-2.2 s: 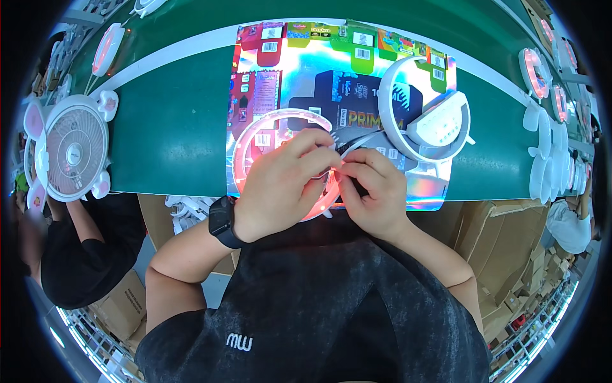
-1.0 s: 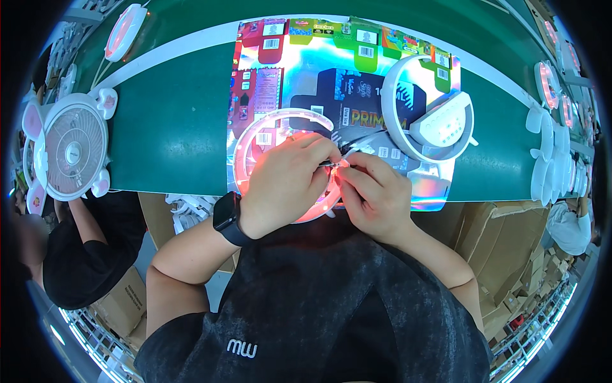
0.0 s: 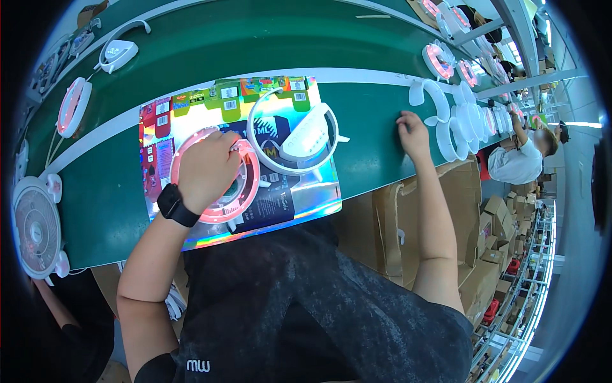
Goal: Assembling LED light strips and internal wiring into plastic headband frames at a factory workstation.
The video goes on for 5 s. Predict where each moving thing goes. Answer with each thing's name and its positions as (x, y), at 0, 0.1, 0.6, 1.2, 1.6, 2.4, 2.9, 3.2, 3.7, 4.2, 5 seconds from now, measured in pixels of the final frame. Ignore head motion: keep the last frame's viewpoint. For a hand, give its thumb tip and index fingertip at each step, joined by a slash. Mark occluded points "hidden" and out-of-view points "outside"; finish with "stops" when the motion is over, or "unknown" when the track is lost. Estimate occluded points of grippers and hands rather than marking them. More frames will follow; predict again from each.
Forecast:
pink glowing LED ring frame: (216, 177) (213, 179) (223, 177) (223, 177) (229, 177) (234, 199) (232, 206) (233, 203) (226, 203) (222, 210) (230, 175)
white G-shaped plastic shell: (295, 132) (295, 132) (295, 132) (295, 132) (295, 132) (295, 132) (295, 132) (295, 132) (295, 132) (295, 132) (310, 120)
translucent white curved diffuser cover: (430, 99) (430, 99) (298, 55) (193, 219) (206, 181) (220, 205) (228, 210) (227, 208) (223, 208) (222, 214) (228, 178)
left hand: (231, 154)/(233, 143) (229, 153)/(230, 143) (213, 150)/(191, 107) (189, 226)/(134, 141) (222, 218)/(179, 158) (216, 161)/(206, 153) (214, 167)/(210, 147) (218, 173)/(216, 148) (226, 154)/(231, 151) (230, 161)/(212, 117) (209, 155)/(206, 130)
right hand: (402, 123)/(401, 118) (396, 117)/(396, 114) (327, 109)/(320, 97) (271, 264)/(233, 231) (263, 215)/(232, 209) (264, 178)/(264, 164) (271, 182)/(266, 159) (268, 177)/(263, 156) (264, 174)/(257, 154) (260, 190)/(260, 154) (250, 192)/(245, 143)

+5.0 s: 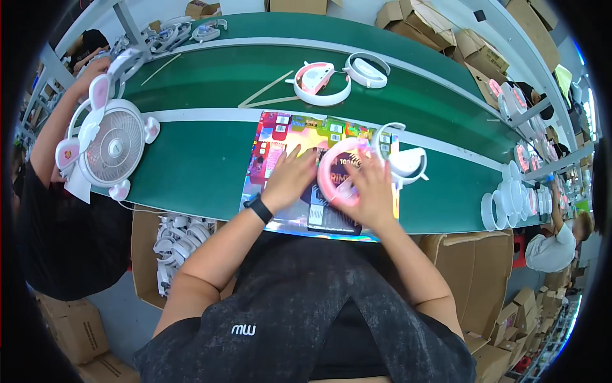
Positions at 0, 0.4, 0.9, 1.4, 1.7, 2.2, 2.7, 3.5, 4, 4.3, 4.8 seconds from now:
pink glowing LED ring frame: (346, 172) (435, 109) (428, 108) stops
white G-shaped plastic shell: (401, 157) (459, 119) stops
translucent white curved diffuser cover: (345, 172) (434, 108) (427, 109) stops
pink glowing LED ring frame: (321, 83) (321, 83) (348, 68) (290, 176) (294, 183) (278, 156) (284, 167) (289, 171) stops
white G-shaped plastic shell: (368, 70) (368, 70) (393, 69) (374, 161) (389, 162) (385, 159) (385, 168) stops
left hand: (314, 166)/(314, 149) (323, 159)/(319, 137) (334, 97)/(326, 86) (261, 197)/(263, 191) (266, 197)/(268, 188) (293, 160)/(281, 135) (311, 194)/(313, 179) (307, 195)/(311, 189) stops
right hand: (333, 206)/(344, 167) (403, 111)/(413, 92) (391, 90)/(402, 84) (408, 160)/(407, 160) (416, 146)/(414, 140) (364, 168)/(360, 160) (322, 198)/(326, 185) (320, 199)/(323, 192) stops

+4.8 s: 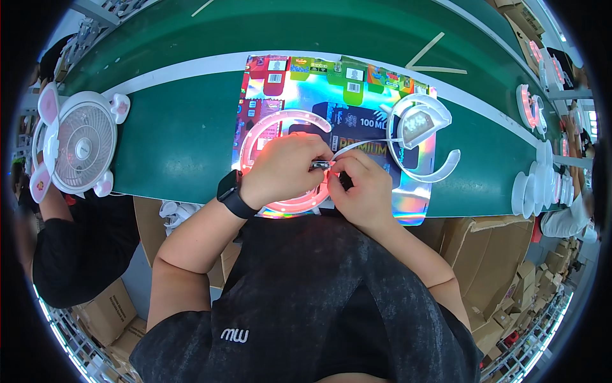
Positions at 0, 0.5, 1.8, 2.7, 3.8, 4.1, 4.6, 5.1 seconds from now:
pink glowing LED ring frame: (286, 161) (285, 161) (316, 150) (315, 149) (343, 168) (333, 187) (345, 191) (344, 193)
translucent white curved diffuser cover: hidden hidden (464, 190) (314, 144) (339, 163) (336, 190) (347, 194) (345, 197)
left hand: (320, 173)/(327, 161) (316, 168)/(322, 157) (388, 192)/(410, 139) (300, 188)/(271, 116) (297, 206)/(278, 152) (316, 160)/(303, 120) (333, 147)/(332, 131) (340, 156)/(339, 135)
right hand: (332, 175)/(335, 169) (332, 186)/(333, 175) (481, 214)/(480, 202) (337, 192)/(312, 175) (362, 211)/(343, 198) (383, 201)/(390, 174) (387, 179)/(392, 157) (386, 186)/(390, 161)

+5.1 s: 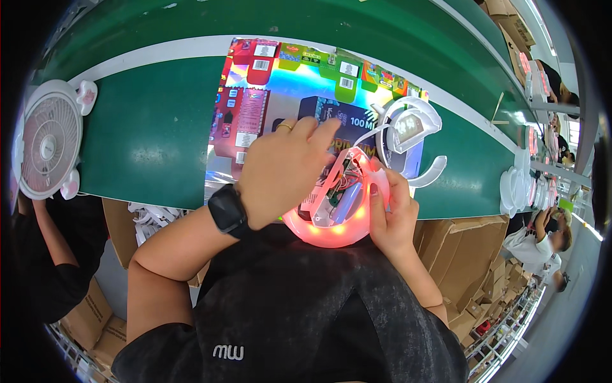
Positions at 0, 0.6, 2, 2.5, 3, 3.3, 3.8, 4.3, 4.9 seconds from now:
left hand: (330, 156)/(331, 134) (352, 189)/(353, 172) (356, 183)/(349, 167) (352, 176)/(347, 175) (349, 173)/(335, 175) (347, 170)/(344, 167) (344, 173)/(339, 170) (346, 172)/(347, 163) (337, 170)/(349, 130)
right hand: (374, 189)/(381, 164) (373, 188)/(381, 165) (373, 189)/(378, 179) (371, 191)/(377, 178) (369, 189)/(376, 176) (370, 189)/(376, 175) (369, 189)/(368, 171) (371, 184)/(378, 157) (317, 216)/(342, 148)

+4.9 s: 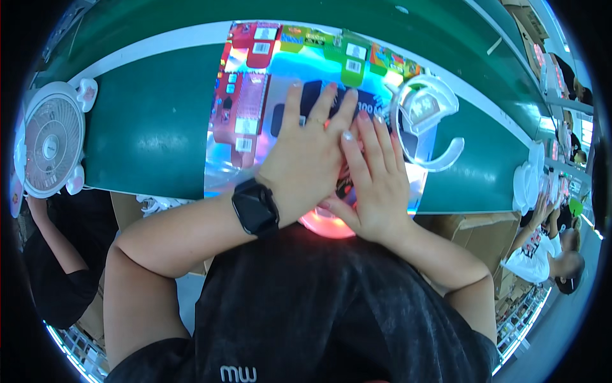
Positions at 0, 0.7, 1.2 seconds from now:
pink glowing LED ring frame: (330, 182) (333, 174) (335, 169)
translucent white curved diffuser cover: (330, 185) (333, 176) (334, 171)
left hand: (344, 160)/(357, 118) (347, 173)/(356, 130) (306, 125)/(315, 100)
right hand: (322, 207)/(348, 136) (313, 223)/(330, 154) (316, 221)/(358, 163)

